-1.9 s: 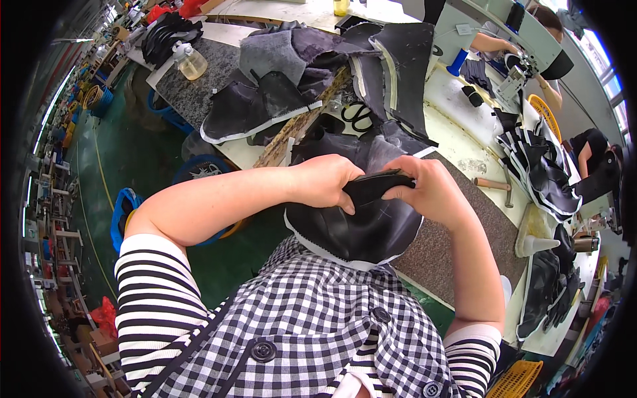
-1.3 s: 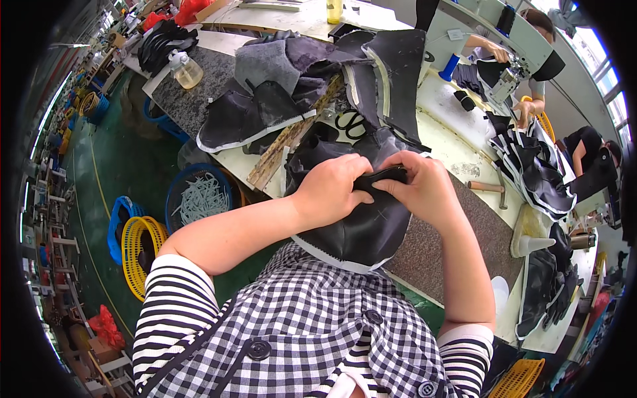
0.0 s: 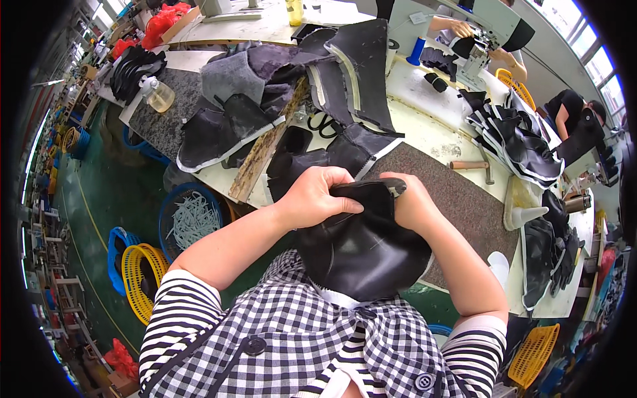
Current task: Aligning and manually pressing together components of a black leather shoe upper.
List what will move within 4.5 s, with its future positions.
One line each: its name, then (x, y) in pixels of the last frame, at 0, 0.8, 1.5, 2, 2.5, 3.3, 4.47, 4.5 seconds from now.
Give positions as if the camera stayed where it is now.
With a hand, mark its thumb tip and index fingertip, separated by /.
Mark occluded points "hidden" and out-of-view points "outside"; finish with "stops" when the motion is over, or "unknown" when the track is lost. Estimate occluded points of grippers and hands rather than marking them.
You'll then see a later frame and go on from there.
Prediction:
black leather shoe upper with white edging and fur lining: (363, 246) (346, 241) (349, 234) (354, 238) (350, 240) (344, 238) (355, 242) (354, 242)
left hand: (360, 208)/(354, 199) (350, 179)/(352, 179) (346, 165)/(344, 176) (348, 192)/(352, 184) (345, 205)/(341, 190) (330, 193)/(340, 178) (340, 218)/(349, 205) (341, 219)/(350, 206)
right hand: (382, 200)/(379, 184) (370, 191)/(371, 187) (369, 189)/(379, 179) (369, 177)/(387, 173) (357, 183)/(375, 174) (359, 200)/(378, 193) (378, 201)/(382, 190) (375, 190)/(381, 183)

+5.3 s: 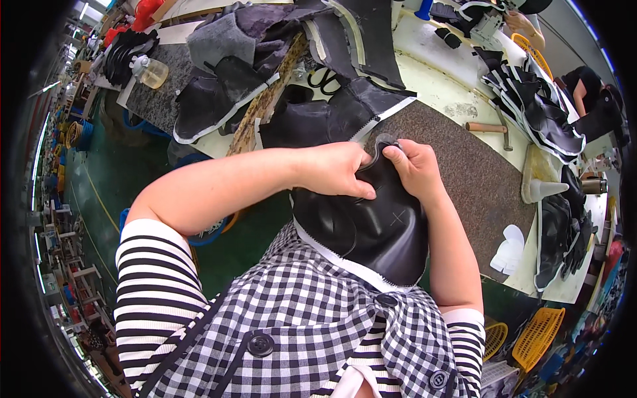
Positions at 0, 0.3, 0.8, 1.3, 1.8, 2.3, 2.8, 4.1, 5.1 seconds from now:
black leather shoe upper with white edging and fur lining: (364, 221) (368, 218) (339, 207) (348, 219) (381, 195) (390, 204) (386, 193) (385, 194) (369, 187)
left hand: (373, 195)/(360, 178) (321, 201)/(330, 187) (305, 170)/(315, 165) (307, 179)/(313, 172) (305, 207)/(320, 203) (385, 207)/(379, 186) (381, 186)/(379, 167) (391, 178)/(392, 169) (354, 178)/(357, 155)
right hand: (382, 151)/(387, 157) (399, 158)/(402, 156) (428, 182)/(428, 182) (419, 223)/(419, 199) (422, 234)/(422, 230) (412, 234)/(409, 228) (423, 234)/(417, 221) (427, 209)/(434, 212) (417, 199)/(433, 173)

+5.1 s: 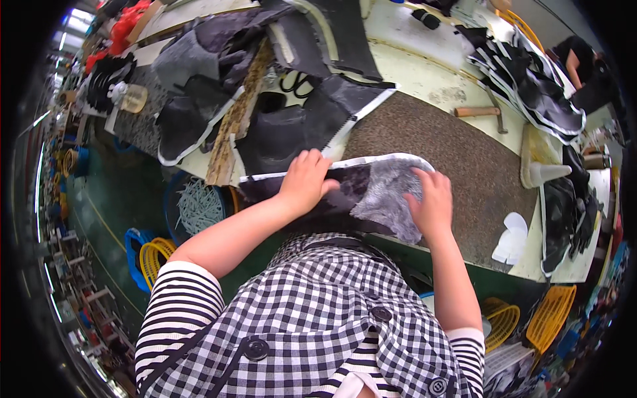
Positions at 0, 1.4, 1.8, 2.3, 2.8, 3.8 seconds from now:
black leather shoe upper with white edging and fur lining: (354, 191) (354, 192) (346, 183) (338, 187) (345, 196) (343, 192)
left hand: (337, 183)/(337, 159) (335, 178)/(336, 159) (319, 192)/(291, 163) (316, 187)/(305, 170) (315, 188)/(307, 161) (319, 191)/(305, 166)
right hand: (407, 197)/(422, 169) (373, 185)/(388, 173) (367, 191)/(376, 168) (338, 175)/(350, 162) (334, 174)/(331, 161) (344, 168)/(343, 166)

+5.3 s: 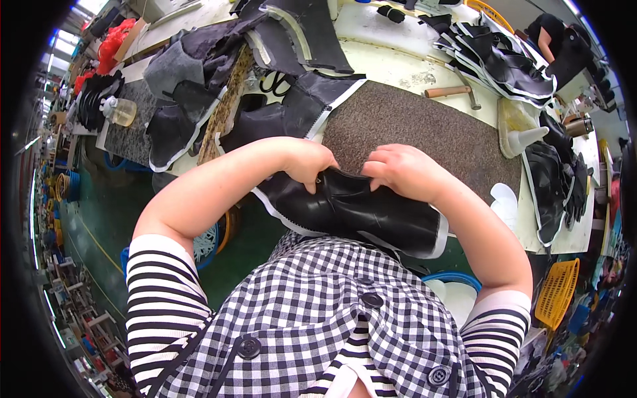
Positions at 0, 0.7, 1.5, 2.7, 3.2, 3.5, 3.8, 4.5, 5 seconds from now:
black leather shoe upper with white edging and fur lining: (356, 209) (381, 161) (395, 136) (390, 184) (396, 207) (378, 206) (366, 191) (362, 181) (359, 185)
left hand: (316, 193)/(334, 181) (341, 159)/(346, 148) (361, 137)/(361, 144) (324, 195)/(326, 164) (322, 203)/(356, 165) (362, 164)/(360, 152) (360, 124)/(346, 146) (342, 119)/(332, 140) (336, 176)/(329, 157)
right hand: (373, 186)/(373, 175) (439, 201)/(425, 147) (386, 172)/(397, 149) (446, 142)/(437, 135) (398, 172)/(401, 135) (367, 163)/(384, 134) (373, 160)/(383, 161) (386, 143)/(380, 137) (366, 167)/(369, 149)

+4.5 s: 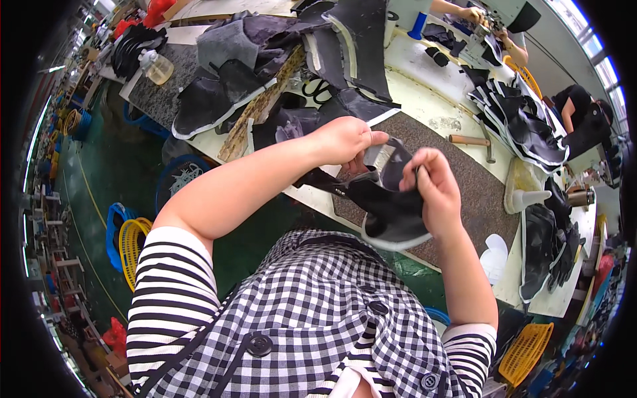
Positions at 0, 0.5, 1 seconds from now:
left hand: (380, 141)/(365, 157) (360, 190)/(358, 171) (385, 176)/(375, 178)
right hand: (415, 171)/(412, 165) (388, 189)/(396, 174) (387, 198)/(388, 196)

